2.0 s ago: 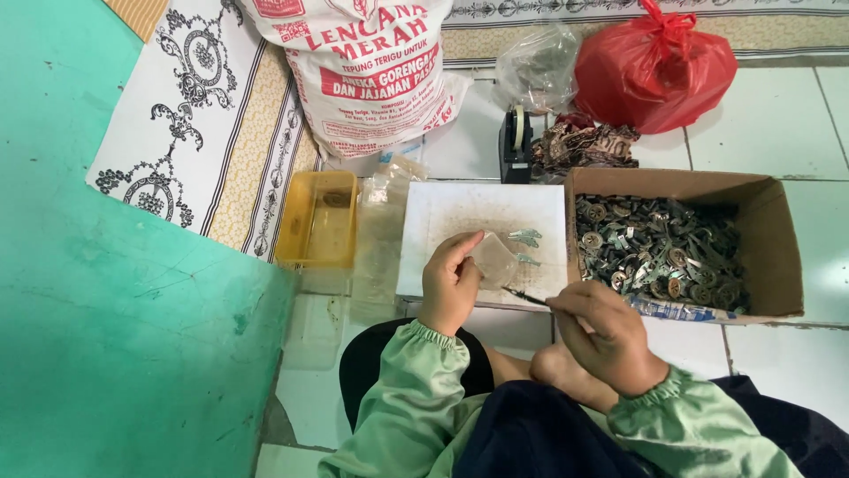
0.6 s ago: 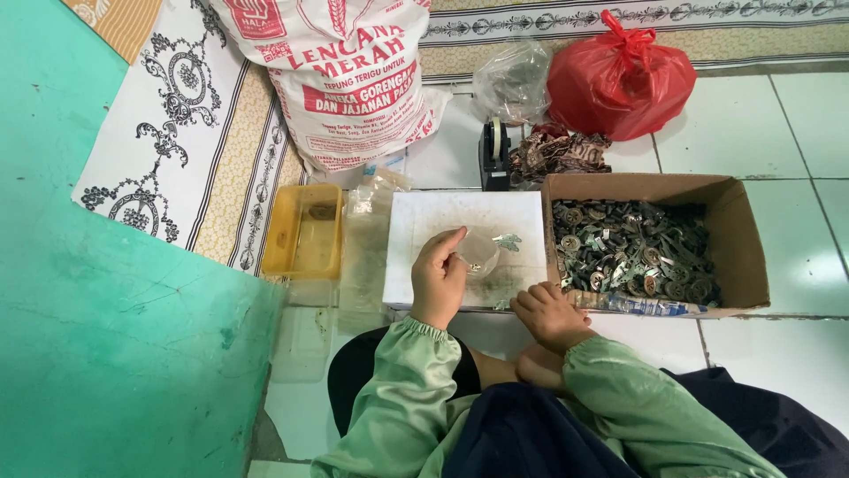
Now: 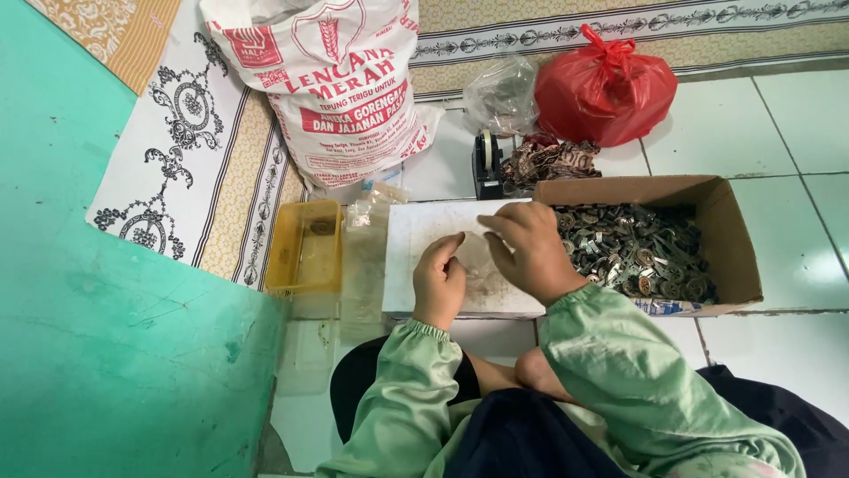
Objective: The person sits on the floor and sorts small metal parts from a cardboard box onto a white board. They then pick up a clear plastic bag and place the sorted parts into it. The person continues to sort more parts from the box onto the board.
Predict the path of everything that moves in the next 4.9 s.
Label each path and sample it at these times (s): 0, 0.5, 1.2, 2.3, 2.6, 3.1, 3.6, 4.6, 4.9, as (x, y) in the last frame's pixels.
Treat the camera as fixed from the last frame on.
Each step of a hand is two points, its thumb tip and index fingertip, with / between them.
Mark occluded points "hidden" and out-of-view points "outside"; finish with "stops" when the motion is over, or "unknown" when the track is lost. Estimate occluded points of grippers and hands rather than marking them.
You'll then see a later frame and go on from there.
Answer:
small clear plastic bag: (479, 268) (473, 268) (471, 269) (473, 272) (471, 271) (476, 274) (479, 267) (497, 287) (513, 294)
small flat metal part: (499, 248) (499, 248) (504, 272) hidden hidden hidden hidden hidden hidden
small flat metal part: (499, 243) (499, 243) (499, 243) (498, 247) (501, 256) (503, 261) (504, 228) hidden hidden
left hand: (452, 259)/(461, 233) (446, 268)/(455, 241) (445, 271)/(452, 242) (447, 268)/(456, 242) (446, 274)/(454, 246) (453, 276)/(461, 248) (454, 270)/(461, 241) (469, 285)/(465, 274) (491, 277)/(485, 271)
right hand: (492, 230)/(480, 222) (508, 270)/(506, 254) (515, 271)/(518, 275) (507, 264)/(509, 246) (512, 259)/(517, 261) (512, 262)/(516, 258) (522, 226)/(511, 224) (520, 266)/(525, 267) (546, 267)/(542, 264)

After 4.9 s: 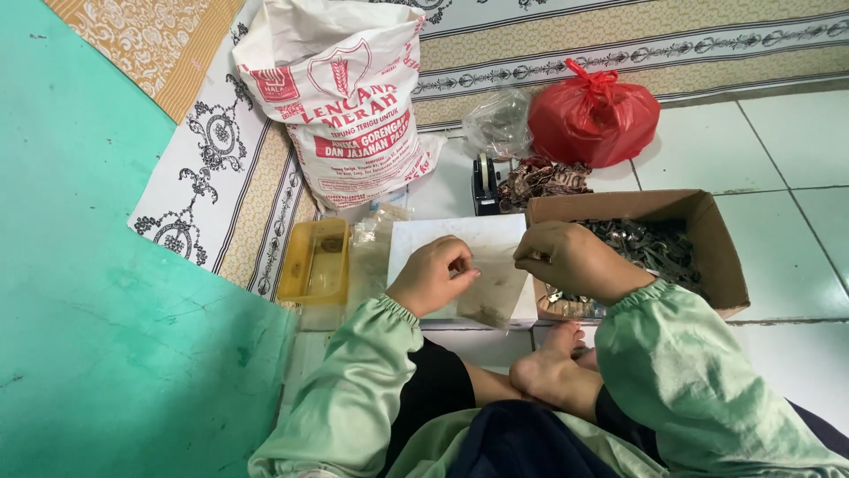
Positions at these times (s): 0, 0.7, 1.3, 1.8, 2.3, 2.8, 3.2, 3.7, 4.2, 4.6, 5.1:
small clear plastic bag: (492, 287) (498, 256) (497, 276) (498, 280) (498, 281) (496, 281) (496, 277) (495, 282) stops
left hand: (473, 272)/(467, 267) (485, 285)/(486, 283) (491, 275)/(497, 262) (495, 276)/(493, 249) (501, 284)/(498, 251) (497, 311)/(497, 275) (499, 314)/(500, 282) (486, 345)/(497, 315) (472, 338)/(490, 325) (477, 331)/(487, 326) (487, 329)/(482, 331)
right hand: (520, 261)/(517, 258) (523, 282)/(519, 279) (512, 273)/(509, 257) (501, 277)/(500, 252) (500, 288)/(501, 256) (498, 284)/(499, 253) (516, 312)/(508, 286) (533, 352)/(517, 309) (534, 341)/(511, 319) (535, 338)/(520, 326) (528, 333)/(524, 327)

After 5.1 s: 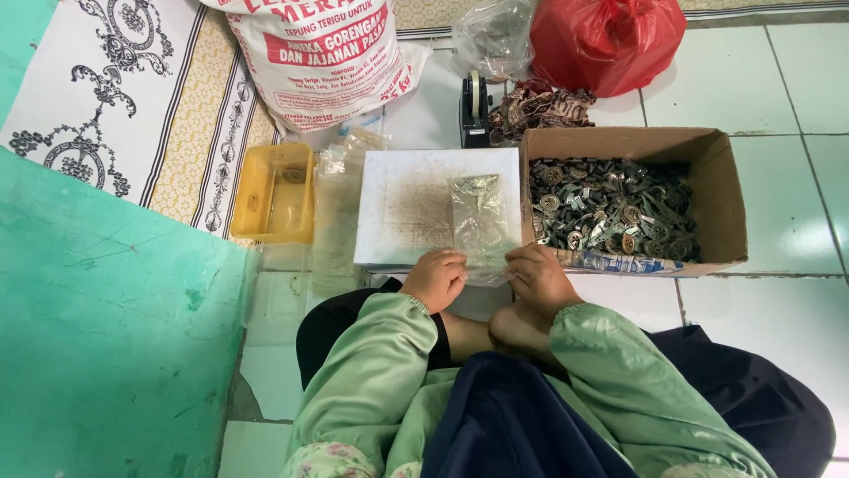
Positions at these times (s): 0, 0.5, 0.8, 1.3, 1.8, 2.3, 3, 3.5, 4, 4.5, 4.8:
small clear plastic bag: (480, 227) (478, 215) (476, 208) (477, 204) (476, 202) (475, 204) (474, 217) (474, 231) (470, 231) (475, 188) (472, 232)
left hand: (468, 273)/(462, 274) (466, 239)/(459, 238) (465, 230)/(458, 222) (486, 251)/(484, 221) (476, 257)/(479, 219) (471, 255)/(469, 242) (470, 255)/(469, 252) (462, 254)/(463, 247) (466, 263)/(460, 263) (459, 179)/(457, 182) (462, 255)/(460, 257)
right hand: (511, 277)/(507, 271) (504, 233)/(506, 232) (497, 223)/(503, 221) (502, 228)/(509, 211) (474, 257)/(486, 214) (472, 262)/(484, 216) (486, 252)/(485, 245) (489, 256)/(490, 244) (481, 259)/(482, 251) (495, 177)/(491, 174) (500, 246)/(495, 242)

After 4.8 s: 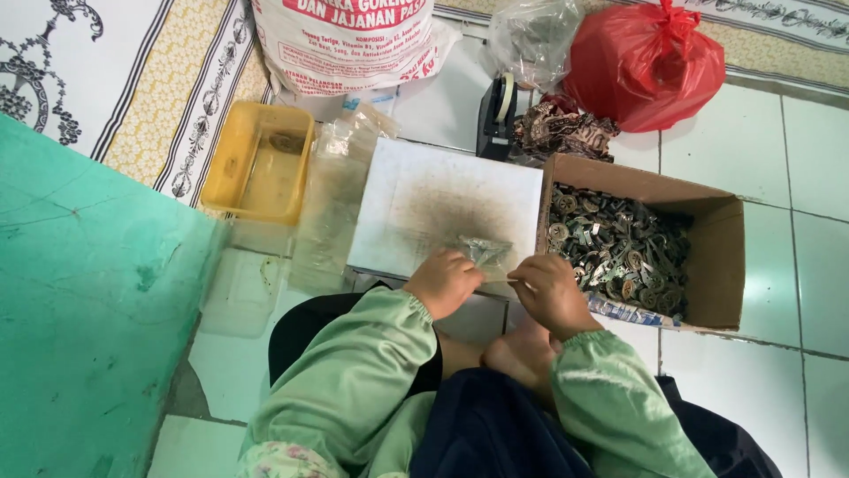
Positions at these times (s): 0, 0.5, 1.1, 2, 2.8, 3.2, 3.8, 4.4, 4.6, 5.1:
strip of clear tape: hidden hidden hidden hidden hidden hidden (499, 142) (502, 157) (505, 159) (516, 215)
left hand: (471, 283)/(469, 284) (471, 281)/(472, 269) (480, 316)/(490, 281) (472, 319)/(491, 275) (475, 319)/(492, 275) (479, 327)/(491, 277) (478, 330)/(491, 278) (484, 313)/(490, 275) (483, 323)/(491, 275) (471, 310)/(489, 274)
right hand: (514, 280)/(510, 276) (512, 286)/(510, 276) (490, 306)/(496, 277) (507, 259)/(511, 244) (501, 134)/(500, 141) (508, 135)/(505, 141) (499, 147)/(518, 134) (502, 168)/(511, 173) (506, 170)/(519, 170) (526, 214)/(531, 205)

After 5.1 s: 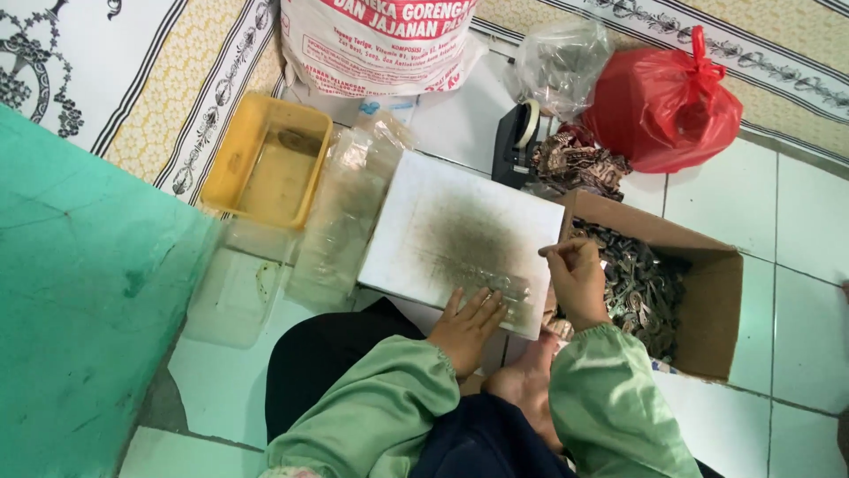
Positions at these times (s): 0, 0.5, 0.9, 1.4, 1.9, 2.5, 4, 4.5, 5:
small clear plastic bag: (503, 293) (497, 298) (493, 297) (494, 296) (496, 296) (497, 296) (494, 291) (370, 194) (272, 144)
strip of clear tape: (541, 254) (517, 312) (511, 307) (512, 305) (513, 304) hidden hidden hidden hidden
left hand: (482, 342)/(504, 307) (478, 334)/(505, 308) (479, 332)/(504, 307) (480, 335)/(505, 312) (484, 336)/(505, 311) (484, 332)/(504, 309) (486, 280)/(485, 285) (362, 187)/(348, 170) (232, 158)/(234, 159)
right hand: (552, 254)/(558, 246) (524, 312)/(528, 307) (520, 308)/(524, 303) (520, 305)/(524, 300) (525, 309)/(524, 299) (496, 340)/(510, 296) (503, 299)/(501, 291) (396, 196)/(395, 192) (290, 141)/(288, 135)

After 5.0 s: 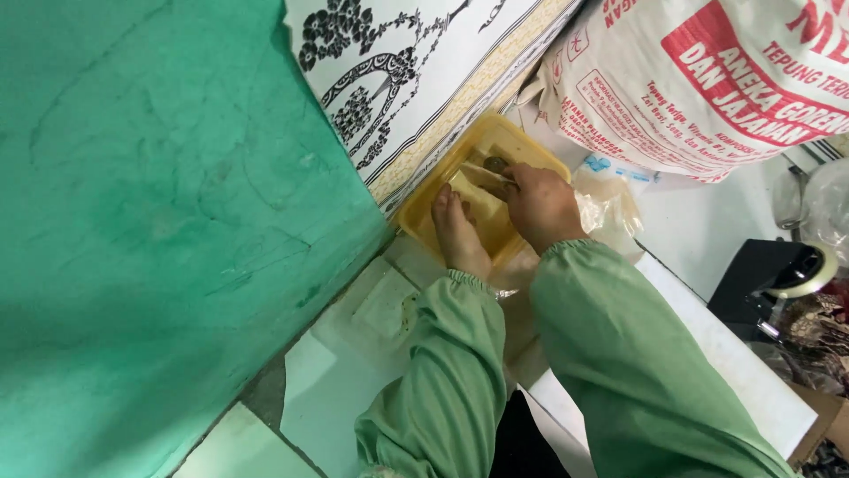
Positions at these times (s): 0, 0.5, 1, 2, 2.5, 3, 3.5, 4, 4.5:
small clear plastic bag: (488, 179) (488, 165) (506, 173) stops
left hand: (452, 190)/(444, 183) (462, 193)/(464, 185) (567, 239)/(549, 201) outside outside outside outside outside outside
right hand: (510, 185)/(511, 176) (500, 185)/(508, 188) (542, 253)/(535, 239) outside outside outside outside outside outside

